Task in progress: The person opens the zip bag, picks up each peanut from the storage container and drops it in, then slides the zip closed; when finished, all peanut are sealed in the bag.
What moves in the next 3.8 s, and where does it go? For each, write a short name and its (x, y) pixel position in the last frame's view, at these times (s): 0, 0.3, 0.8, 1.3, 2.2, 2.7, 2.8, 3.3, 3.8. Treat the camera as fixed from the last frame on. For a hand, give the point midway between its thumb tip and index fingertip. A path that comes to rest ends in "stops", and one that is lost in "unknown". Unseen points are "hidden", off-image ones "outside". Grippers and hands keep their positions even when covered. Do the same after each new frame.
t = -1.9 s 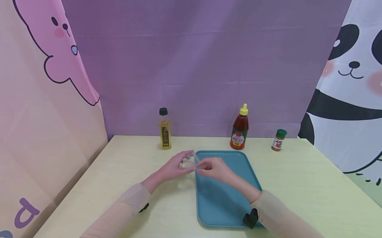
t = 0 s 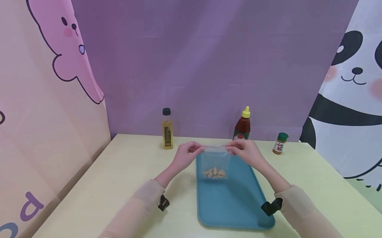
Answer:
clear zip bag with peanuts: (215, 163) (215, 162) (213, 164) (214, 164) (213, 162) (211, 162) (212, 162) (209, 160) (187, 160)
left hand: (211, 148) (212, 147) (215, 147) (214, 148) (210, 147) (209, 146) (209, 147) (204, 145) (184, 146)
right hand: (233, 147) (233, 147) (221, 147) (217, 149) (224, 149) (231, 149) (232, 149) (228, 147) (206, 148)

